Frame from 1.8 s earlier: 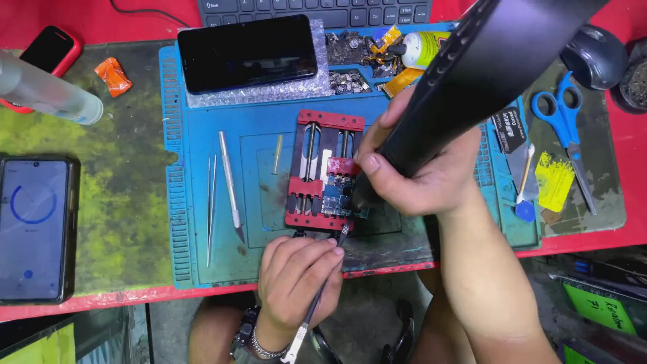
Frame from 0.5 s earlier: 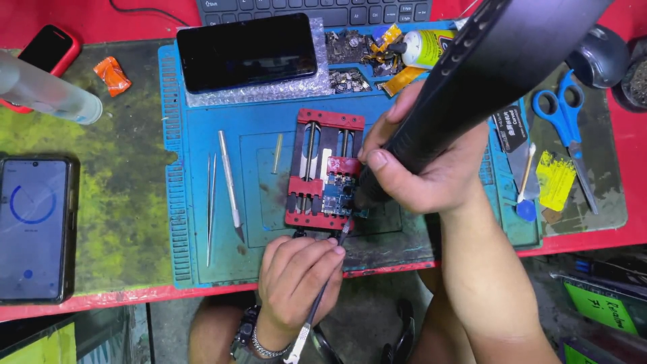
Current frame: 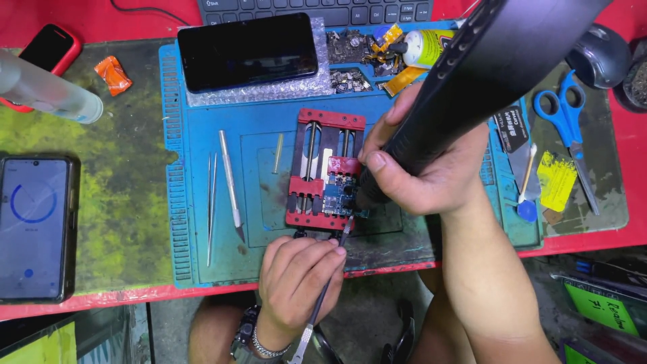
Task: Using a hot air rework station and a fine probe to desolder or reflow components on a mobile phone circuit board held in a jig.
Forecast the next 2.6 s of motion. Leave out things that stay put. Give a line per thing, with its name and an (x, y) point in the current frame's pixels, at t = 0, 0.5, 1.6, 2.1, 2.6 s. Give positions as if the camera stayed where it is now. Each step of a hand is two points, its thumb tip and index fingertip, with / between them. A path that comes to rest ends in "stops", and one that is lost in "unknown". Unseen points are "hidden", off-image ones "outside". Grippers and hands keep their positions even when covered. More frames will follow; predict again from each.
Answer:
black hot air gun handpiece: (473, 75) (466, 80) hidden hidden outside
thin black probe with metal end: (320, 298) (320, 298) outside hidden hidden
left hand: (342, 258)/(343, 252) (342, 261)/(341, 257) outside (277, 225)/(285, 196) (256, 241)/(272, 191)

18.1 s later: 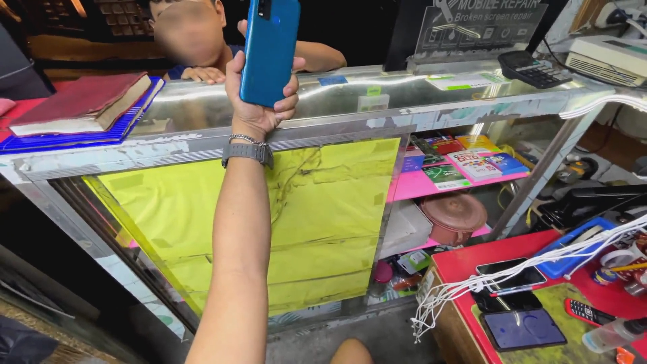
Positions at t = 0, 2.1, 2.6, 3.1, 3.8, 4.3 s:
teal blue smartphone: (270, 51) (256, 80) hidden hidden hidden hidden
left hand: (238, 53)/(303, 65) (323, 108)/(312, 115) unknown

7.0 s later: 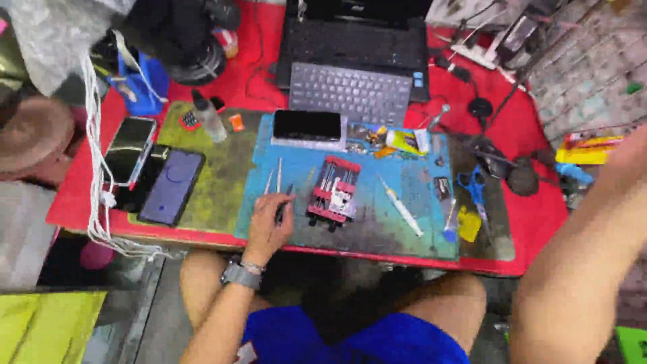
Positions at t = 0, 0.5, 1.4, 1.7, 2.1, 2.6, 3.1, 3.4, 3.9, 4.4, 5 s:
black hot air gun handpiece: outside (453, 156) (412, 151) (408, 155) (406, 162) (407, 157) (405, 156) stops
thin black probe with metal end: (284, 205) (289, 208) (316, 234) (310, 228) (314, 226) (317, 225) (321, 225) stops
left hand: (287, 205)/(292, 197) (291, 202)/(294, 193) (325, 231)/(327, 227) (320, 231)/(321, 227) (323, 229)/(325, 225) (325, 229)/(327, 225) (327, 230)/(328, 224) stops
right hand: outside/(621, 136) (419, 155)/(425, 155) (389, 161)/(384, 158) (383, 175)/(377, 168) (379, 177)/(375, 170) (383, 168)/(380, 163) stops

